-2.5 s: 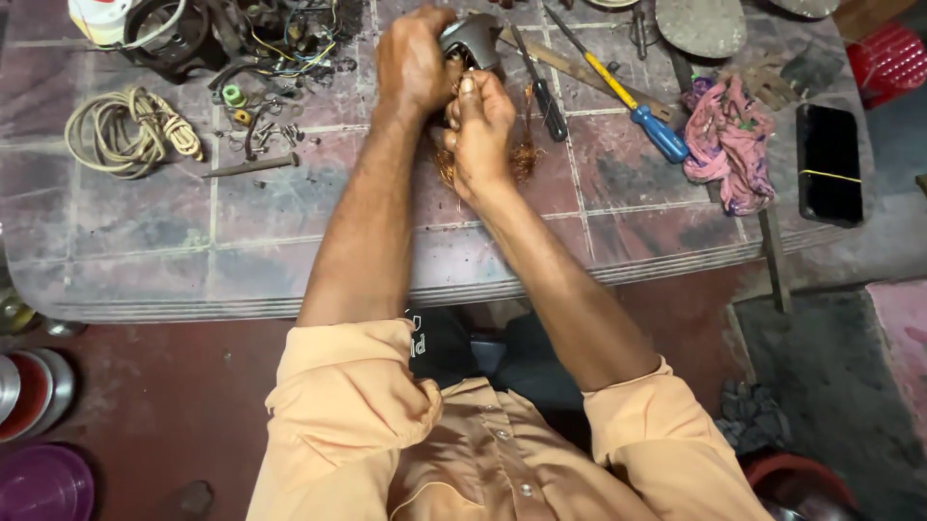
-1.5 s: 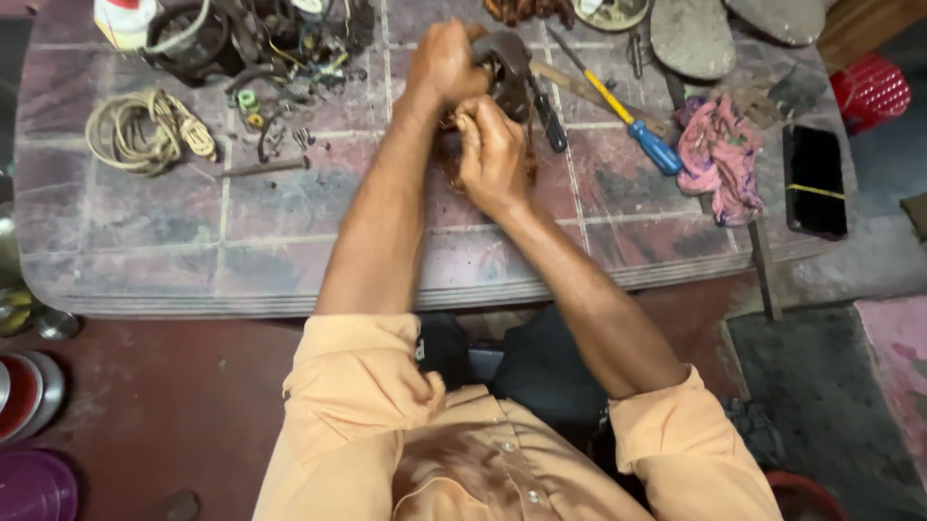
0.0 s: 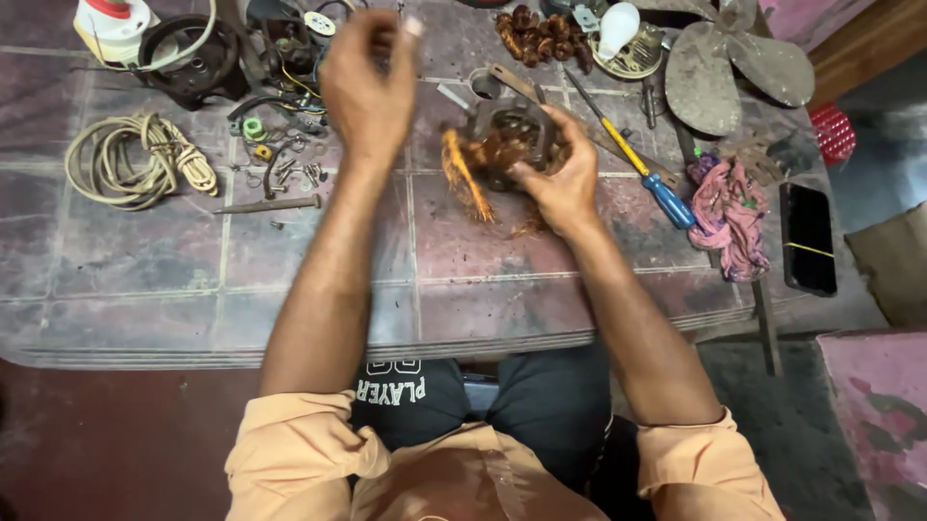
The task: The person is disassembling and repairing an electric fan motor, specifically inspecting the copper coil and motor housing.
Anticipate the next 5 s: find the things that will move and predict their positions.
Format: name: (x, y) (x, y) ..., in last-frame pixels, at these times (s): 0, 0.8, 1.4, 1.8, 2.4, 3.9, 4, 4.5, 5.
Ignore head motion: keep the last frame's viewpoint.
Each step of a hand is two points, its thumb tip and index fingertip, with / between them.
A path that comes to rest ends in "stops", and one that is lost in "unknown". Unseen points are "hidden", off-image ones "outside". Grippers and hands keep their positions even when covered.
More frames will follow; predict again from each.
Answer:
dark metal fan motor housing: (516, 142) (504, 142) (506, 161) (489, 161) (483, 157) (479, 159) (480, 159) (472, 152) (471, 120)
bundle of copper coil wire: (471, 162) (488, 151) (507, 146) (510, 149) (519, 142) (497, 141) (488, 143) (476, 144) (474, 139)
left hand: (427, 41)/(406, 21) (466, 95)/(489, 107) (484, 106)/(495, 120) (467, 106)/(488, 115) (465, 92)/(495, 114) (470, 105)/(488, 109) (480, 103)/(492, 110) (465, 75)/(479, 106) (437, 61)/(458, 79)
right hand: (502, 167)/(533, 108) (503, 162)/(539, 108) (547, 109)/(548, 117) (586, 129)/(592, 114) (539, 165)/(539, 142) (510, 158)/(508, 125) (501, 161)/(497, 132) (482, 145)/(483, 141) (494, 127)/(482, 136)

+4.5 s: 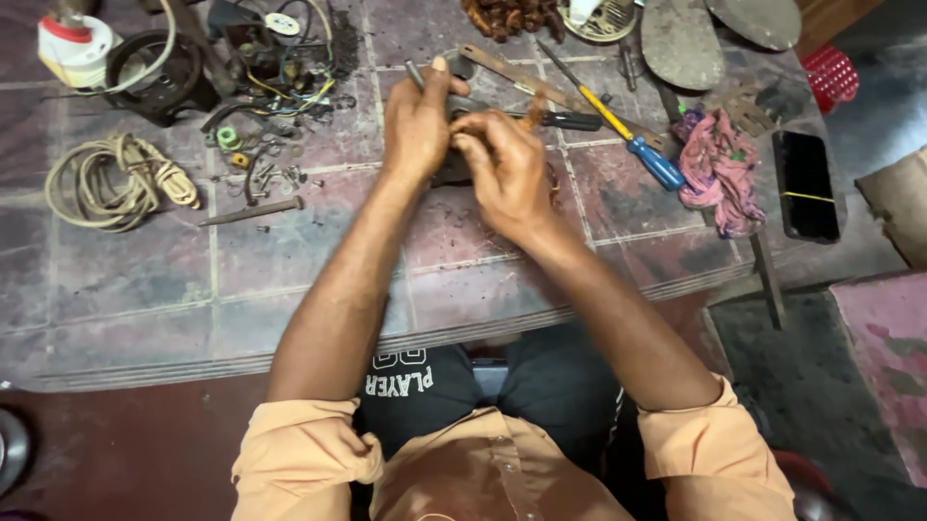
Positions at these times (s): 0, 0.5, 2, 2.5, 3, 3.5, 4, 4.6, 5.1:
dark metal fan motor housing: (455, 142) (450, 109) (423, 120) (439, 113) stops
bundle of copper coil wire: (455, 133) (454, 128) (519, 181) (509, 210) stops
left hand: (439, 63)/(457, 94) (408, 52)/(432, 68) (355, 70)/(377, 83) (384, 66)/(404, 79) (388, 70)/(404, 67) (386, 68)/(410, 69) (394, 73)/(412, 76) (405, 73)/(413, 89) (410, 73)/(407, 106)
right hand: (461, 134)/(461, 130) (473, 114)/(461, 124) (558, 189)/(543, 184) (469, 157)/(470, 138) (460, 133)/(461, 139) (569, 204)/(573, 195) (437, 171)/(456, 128) (571, 177)/(578, 170) (598, 168)/(598, 160)

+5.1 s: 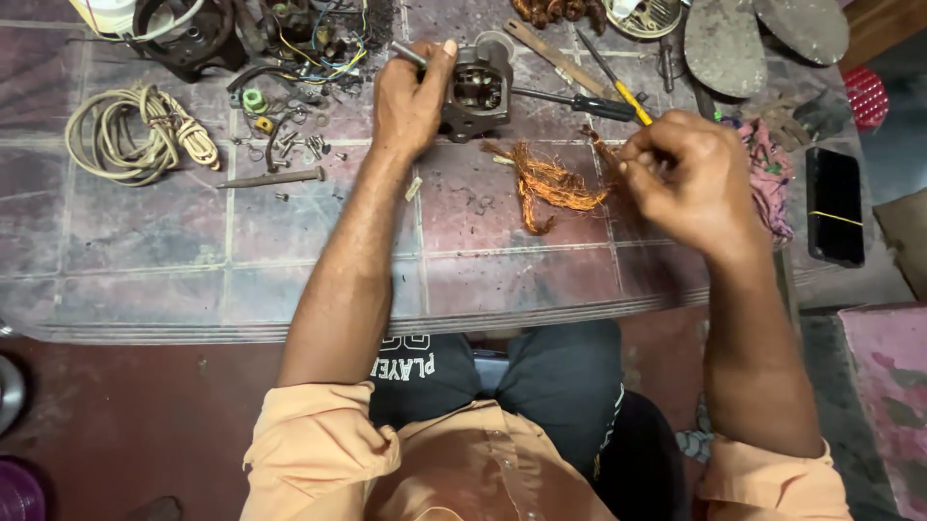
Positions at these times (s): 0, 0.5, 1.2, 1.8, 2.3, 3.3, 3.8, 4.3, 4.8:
dark metal fan motor housing: (475, 91) (512, 136) (518, 104) (476, 80) (466, 80) stops
bundle of copper coil wire: (550, 182) (550, 182) (550, 182) (550, 182) (550, 182) (550, 182) (550, 182) (550, 182) (593, 198)
left hand: (447, 46)/(439, 81) (479, 92)/(496, 87) (458, 73)/(494, 61) (420, 38)/(439, 63) (433, 59)/(402, 94) (470, 212)/(474, 202) (364, 180)/(375, 159) (434, 160)/(423, 148) (527, 170)/(519, 168)
right hand: (635, 164)/(635, 156) (561, 176)/(577, 82) (500, 144)/(573, 57) (473, 137)/(488, 39) (467, 125)/(477, 46) (707, 241)/(702, 224) (697, 238)/(694, 226) (703, 242)/(699, 228) (706, 249)/(702, 231)

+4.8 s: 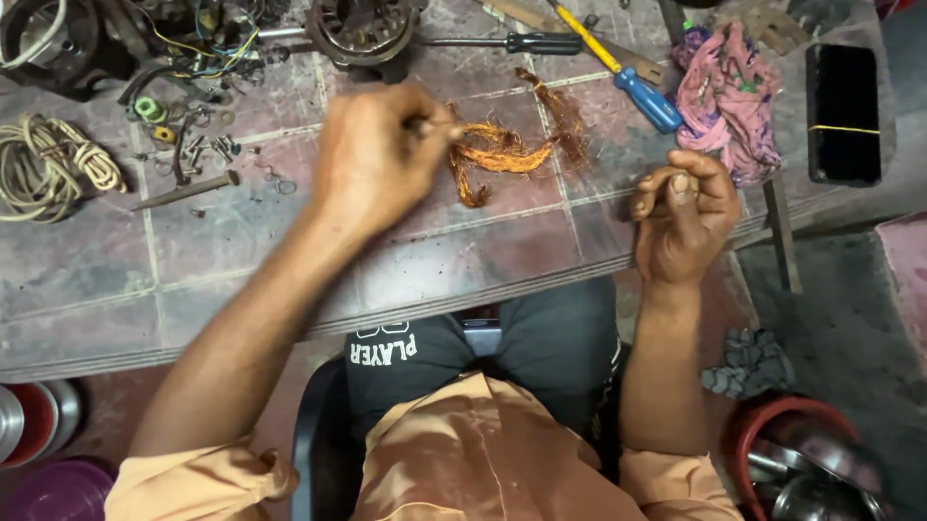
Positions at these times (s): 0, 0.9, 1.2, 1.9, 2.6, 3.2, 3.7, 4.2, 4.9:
bundle of copper coil wire: (492, 153) (514, 157) (500, 122) (471, 156) (416, 77) (464, 87) (460, 158) (498, 159) (518, 128)
thin dark copper wire strand: (559, 119) (559, 119) (559, 119) (559, 119) (542, 107) hidden hidden hidden hidden
left hand: (446, 124)/(439, 123) (478, 175)/(485, 149) (444, 138)/(446, 111) (436, 185)/(439, 145) (447, 98)/(437, 71) (474, 120)/(485, 89) (481, 131)/(493, 144) (389, 32)/(475, 67) (486, 101)/(478, 100)
right hand: (682, 179)/(680, 157) (687, 178)/(686, 157) (691, 177)/(689, 154) (575, 120)/(587, 99) (551, 100)/(557, 84) (477, 142)/(485, 111) (482, 156)/(441, 132) (519, 104)/(502, 75) (516, 141)/(525, 122)

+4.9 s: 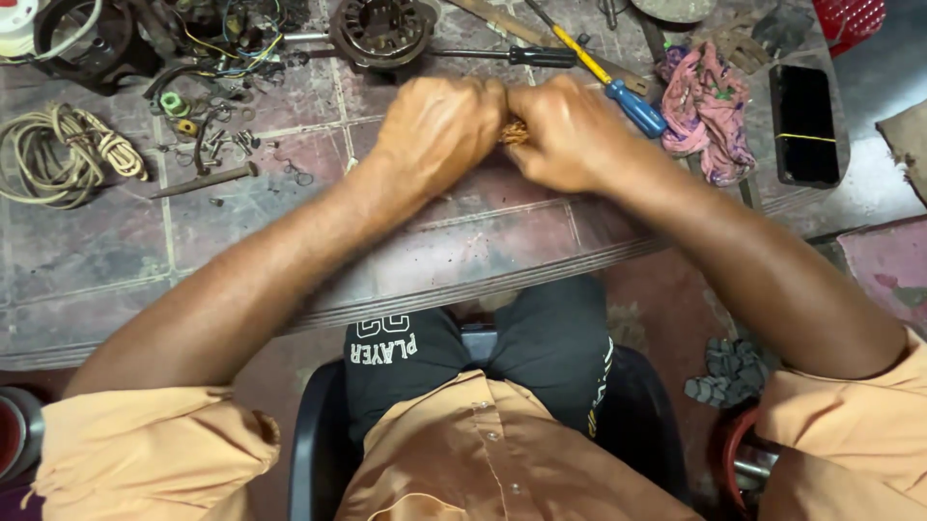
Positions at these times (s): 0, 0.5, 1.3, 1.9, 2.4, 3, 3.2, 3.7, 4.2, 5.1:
bundle of copper coil wire: (513, 133) (478, 67) (519, 125) (507, 77) (530, 131) (503, 123) (496, 121) (477, 101) (488, 132) (493, 135)
left hand: (483, 109)/(477, 108) (468, 91)/(470, 89) (484, 116)/(482, 105) (482, 96)/(487, 134) (505, 125)/(510, 170) (498, 154)/(496, 176) (481, 128)/(481, 127) (376, 71)/(442, 68) (525, 203)/(501, 70) (471, 150)/(466, 130)
right hand: (511, 145)/(519, 127) (535, 141)/(537, 36) (522, 140)/(527, 121) (576, 138)/outside (522, 181)/(558, 108) (501, 161)/(460, 114) (523, 115)/(515, 91) (514, 94)/(513, 82) (512, 123)/(513, 107) (507, 128)/(485, 76)

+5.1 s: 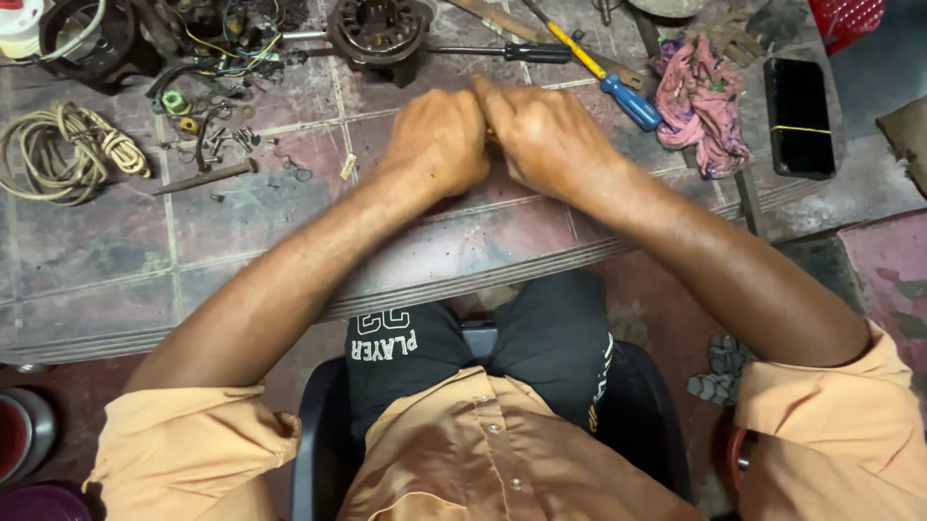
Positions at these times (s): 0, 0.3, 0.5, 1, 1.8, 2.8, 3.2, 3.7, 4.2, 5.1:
bundle of copper coil wire: (491, 133) (494, 127) (497, 123) (491, 131) (498, 155) (496, 126) (515, 182) (513, 151) (514, 94) (519, 138)
left hand: (469, 148)/(464, 128) (467, 99)/(468, 86) (465, 97)/(464, 100) (518, 171)/(500, 126) (506, 202)/(490, 191) (509, 192)/(504, 165) (537, 225)/(523, 211) (498, 120)/(522, 68) (486, 114)/(478, 95) (491, 147)/(483, 140)
right hand: (504, 126)/(481, 73) (499, 108)/(502, 91) (506, 123)/(509, 103) (517, 118)/(522, 102) (505, 137)/(523, 133) (524, 146)/(501, 132) (503, 137)/(527, 142) (496, 193)/(495, 158) (521, 141)/(532, 40) (510, 154)/(513, 145)

